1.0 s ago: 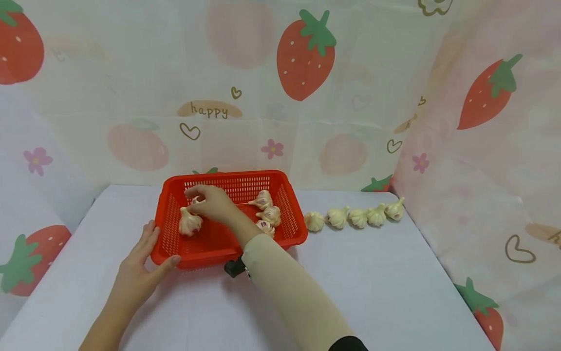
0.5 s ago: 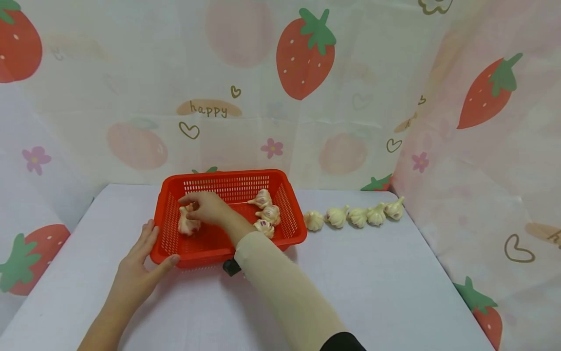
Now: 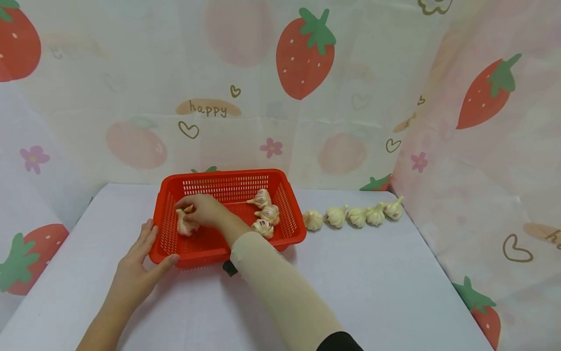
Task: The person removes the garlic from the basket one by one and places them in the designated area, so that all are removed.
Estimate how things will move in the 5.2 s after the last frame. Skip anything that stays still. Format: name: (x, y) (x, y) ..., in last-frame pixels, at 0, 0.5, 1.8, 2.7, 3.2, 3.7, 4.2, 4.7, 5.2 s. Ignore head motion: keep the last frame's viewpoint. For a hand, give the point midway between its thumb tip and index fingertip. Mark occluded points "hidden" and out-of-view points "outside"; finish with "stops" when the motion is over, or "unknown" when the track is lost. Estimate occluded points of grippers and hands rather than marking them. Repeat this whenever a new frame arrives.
white garlic bulb: (187, 225) (189, 226) (222, 207) (269, 220) (290, 228) (308, 225) (318, 221) (321, 226) (316, 234)
right hand: (183, 211) (185, 210) (223, 192) (271, 206) (291, 213) (309, 211) (320, 208) (322, 214) (316, 222)

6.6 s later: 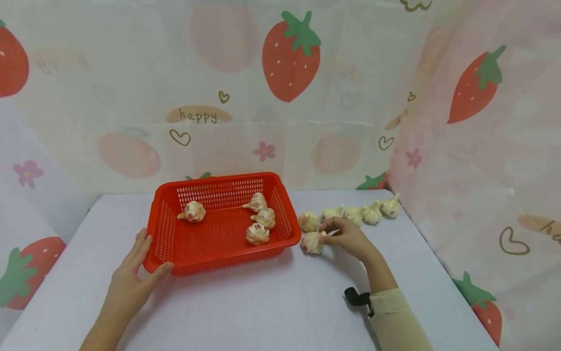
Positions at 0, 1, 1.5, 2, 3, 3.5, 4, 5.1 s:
white garlic bulb: (312, 243) (298, 245) stops
right hand: (313, 231) (313, 223) (296, 225) (276, 217) (252, 214) (253, 220) (251, 223) (242, 229)

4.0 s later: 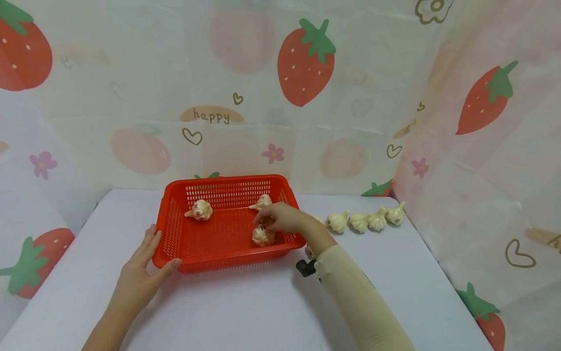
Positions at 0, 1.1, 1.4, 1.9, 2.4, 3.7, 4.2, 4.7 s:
right hand: (258, 224) (248, 229) (248, 231) (244, 236) (245, 236) (244, 229) (245, 219) (256, 211)

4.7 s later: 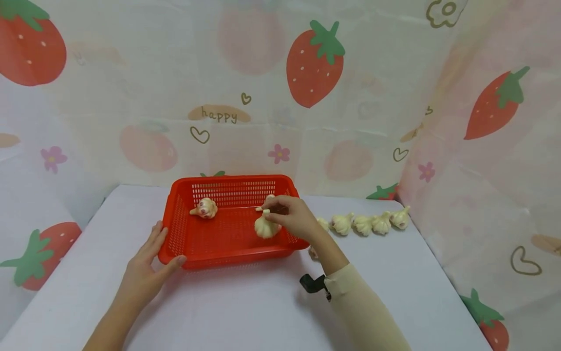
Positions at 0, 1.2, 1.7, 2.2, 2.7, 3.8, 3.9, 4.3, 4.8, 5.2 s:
white garlic bulb: (266, 225) (297, 221) (319, 224) (338, 228) (351, 229) (350, 242) (350, 242) (347, 246) stops
right hand: (261, 210) (300, 212) (321, 217) (340, 219) (351, 221) (347, 231) (347, 231) (343, 234) (340, 236) (337, 235)

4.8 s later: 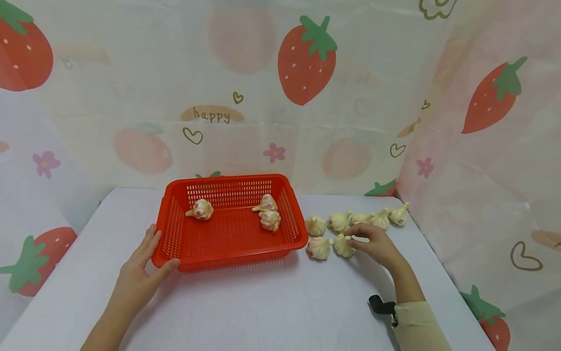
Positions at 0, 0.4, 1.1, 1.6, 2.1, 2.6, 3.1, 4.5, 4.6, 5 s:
right hand: (338, 234) (334, 234) (336, 234) (335, 233) (336, 232) (341, 225) (335, 215) (225, 163) (217, 165) (199, 179)

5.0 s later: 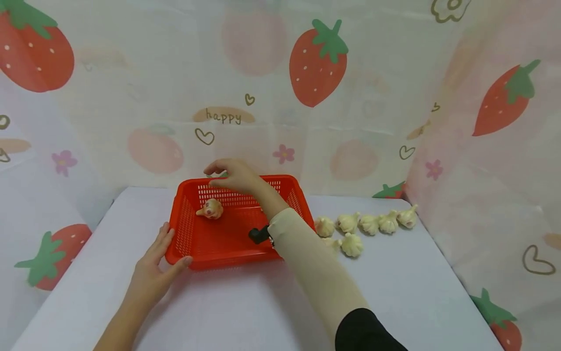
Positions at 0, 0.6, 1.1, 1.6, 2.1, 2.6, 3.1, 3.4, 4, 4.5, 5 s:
white garlic bulb: (212, 209) (212, 209) (213, 210) (215, 212) (215, 214) (217, 214) (220, 217) (222, 217) (222, 211) (224, 200) (242, 192)
right hand: (210, 179) (205, 194) (208, 201) (208, 205) (210, 212) (209, 209) (212, 213) (212, 211) (211, 199) (219, 186) (238, 180)

